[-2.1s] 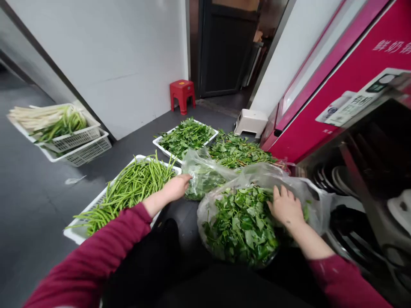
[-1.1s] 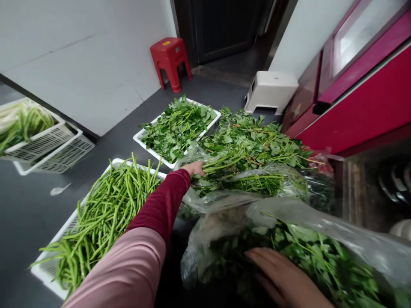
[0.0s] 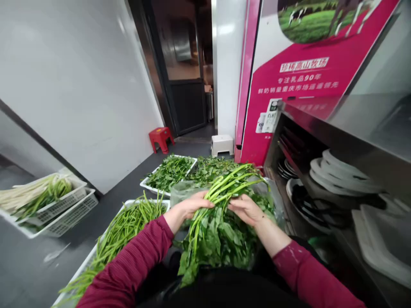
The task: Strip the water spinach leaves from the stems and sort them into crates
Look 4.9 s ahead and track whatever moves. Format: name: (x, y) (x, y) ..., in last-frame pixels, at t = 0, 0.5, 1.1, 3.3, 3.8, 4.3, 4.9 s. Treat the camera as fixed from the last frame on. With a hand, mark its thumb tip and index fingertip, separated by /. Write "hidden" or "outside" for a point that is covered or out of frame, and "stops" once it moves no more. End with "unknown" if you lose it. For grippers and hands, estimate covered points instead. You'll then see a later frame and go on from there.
bunch of water spinach stalks: (213, 204) (221, 225) (212, 223) (192, 209) (206, 217) (195, 227) (184, 229)
left hand: (215, 208)/(220, 196) (224, 237)/(222, 217) (215, 228)/(218, 225) (194, 208)/(186, 212) (209, 224)/(206, 219) (194, 231)/(196, 226) (192, 233)/(195, 221)
right hand: (231, 201)/(224, 192) (228, 216)/(223, 214) (229, 221)/(230, 229) (235, 198)/(239, 191) unknown

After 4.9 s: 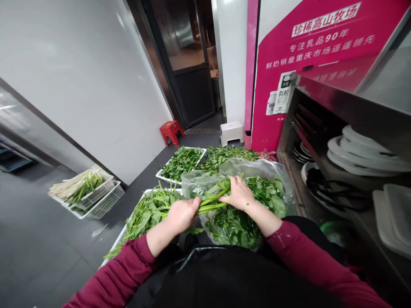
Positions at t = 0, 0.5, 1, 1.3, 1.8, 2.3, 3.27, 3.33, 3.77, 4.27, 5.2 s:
bunch of water spinach stalks: (186, 210) (198, 212) (180, 218) (184, 216) (185, 214) (177, 203) (187, 212) (187, 214) (197, 218) (186, 218) (181, 222)
left hand: (194, 213)/(197, 204) (202, 217)/(205, 206) (180, 222)/(186, 217) (187, 215)/(194, 211) (193, 210)/(198, 210) (177, 210)/(182, 205) (193, 220)/(195, 212) (193, 220)/(195, 212) (196, 226)/(200, 223) (189, 229)/(190, 221) (186, 232)/(188, 224)
right hand: (220, 198)/(228, 180) (238, 189)/(234, 178) (256, 169)/(254, 169) (222, 187)/(228, 190) (221, 205)/(224, 197) (247, 180)/(252, 178) (233, 180)/(236, 180) (232, 182)/(236, 182) (238, 173)/(238, 177) (258, 174)/(256, 176) (263, 170)/(258, 174)

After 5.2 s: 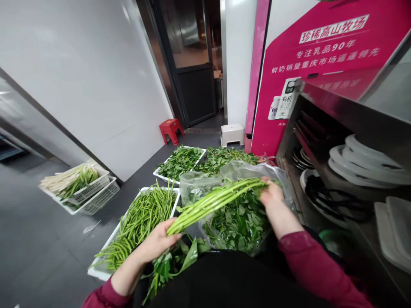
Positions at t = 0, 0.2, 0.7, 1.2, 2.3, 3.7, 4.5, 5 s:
bunch of water spinach stalks: (180, 224) (172, 216) (184, 217) (190, 212) (177, 199) (170, 209) (169, 207) (174, 210)
left hand: (184, 235)/(186, 227) (177, 224)/(178, 218) (185, 222)/(187, 213) (194, 221)/(197, 206) (176, 213)/(181, 202) (179, 213)/(170, 218) (179, 215)/(171, 217) (183, 220)/(175, 222)
right hand: (264, 175)/(259, 178) (256, 175)/(256, 178) (241, 190)/(243, 191) (222, 195)/(220, 199) (194, 208)/(195, 205) (231, 207)/(232, 212) (239, 208)/(242, 213) (240, 213)/(234, 208)

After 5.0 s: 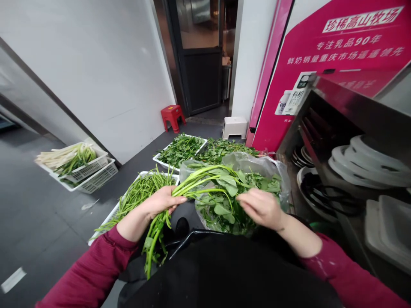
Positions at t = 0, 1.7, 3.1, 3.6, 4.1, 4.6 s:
bunch of water spinach stalks: (179, 191) (193, 194) (187, 195) (192, 197) (197, 197) (191, 194)
handful of leafy spinach tips: hidden hidden (237, 200) (231, 208) (220, 217) (294, 218)
left hand: (188, 201)/(179, 202) (202, 205)/(196, 203) (197, 200)/(192, 198) (204, 204)/(199, 201) (205, 204)/(202, 201) (196, 201)/(195, 198)

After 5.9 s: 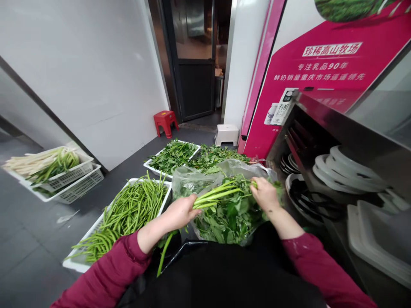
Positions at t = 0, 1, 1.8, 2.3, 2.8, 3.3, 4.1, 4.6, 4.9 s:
bunch of water spinach stalks: (195, 204) (191, 205) (184, 203) (179, 202) (175, 204) (188, 208) (175, 203) (178, 202) (178, 201)
handful of leafy spinach tips: (245, 207) (235, 205) (236, 205) (239, 202) (247, 204) (233, 208) (322, 181) (238, 210) (244, 217)
right hand: (252, 185)/(249, 183) (244, 185)/(243, 182) (242, 185)/(241, 187) (229, 185)/(224, 179) (257, 175)/(254, 177) (216, 198)/(211, 195) (274, 177)/(275, 174) (227, 200)/(226, 193) (231, 198)/(228, 196)

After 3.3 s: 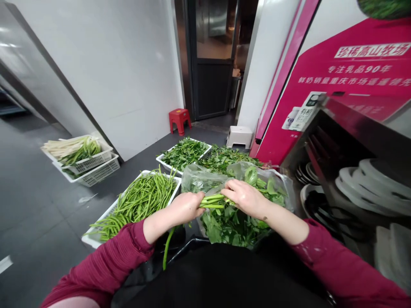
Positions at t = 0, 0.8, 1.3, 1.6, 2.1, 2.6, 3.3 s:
bunch of water spinach stalks: (199, 203) (187, 197) (190, 196) (190, 195) (203, 203) (203, 209) (194, 204)
handful of leafy spinach tips: (244, 208) (348, 191) (250, 212) (254, 219) (246, 210) (258, 214) (251, 196)
left hand: (203, 210)/(201, 204) (195, 203)/(193, 201) (200, 204)/(198, 202) (199, 202)/(196, 202) (210, 211)/(205, 208) (206, 215)/(203, 210) (201, 209)/(197, 206)
right hand: (228, 196)/(222, 194) (290, 182)/(291, 179) (238, 200)/(237, 193) (242, 198)/(239, 196) (250, 185)/(248, 185) (243, 202)/(244, 200) (272, 179)/(269, 179)

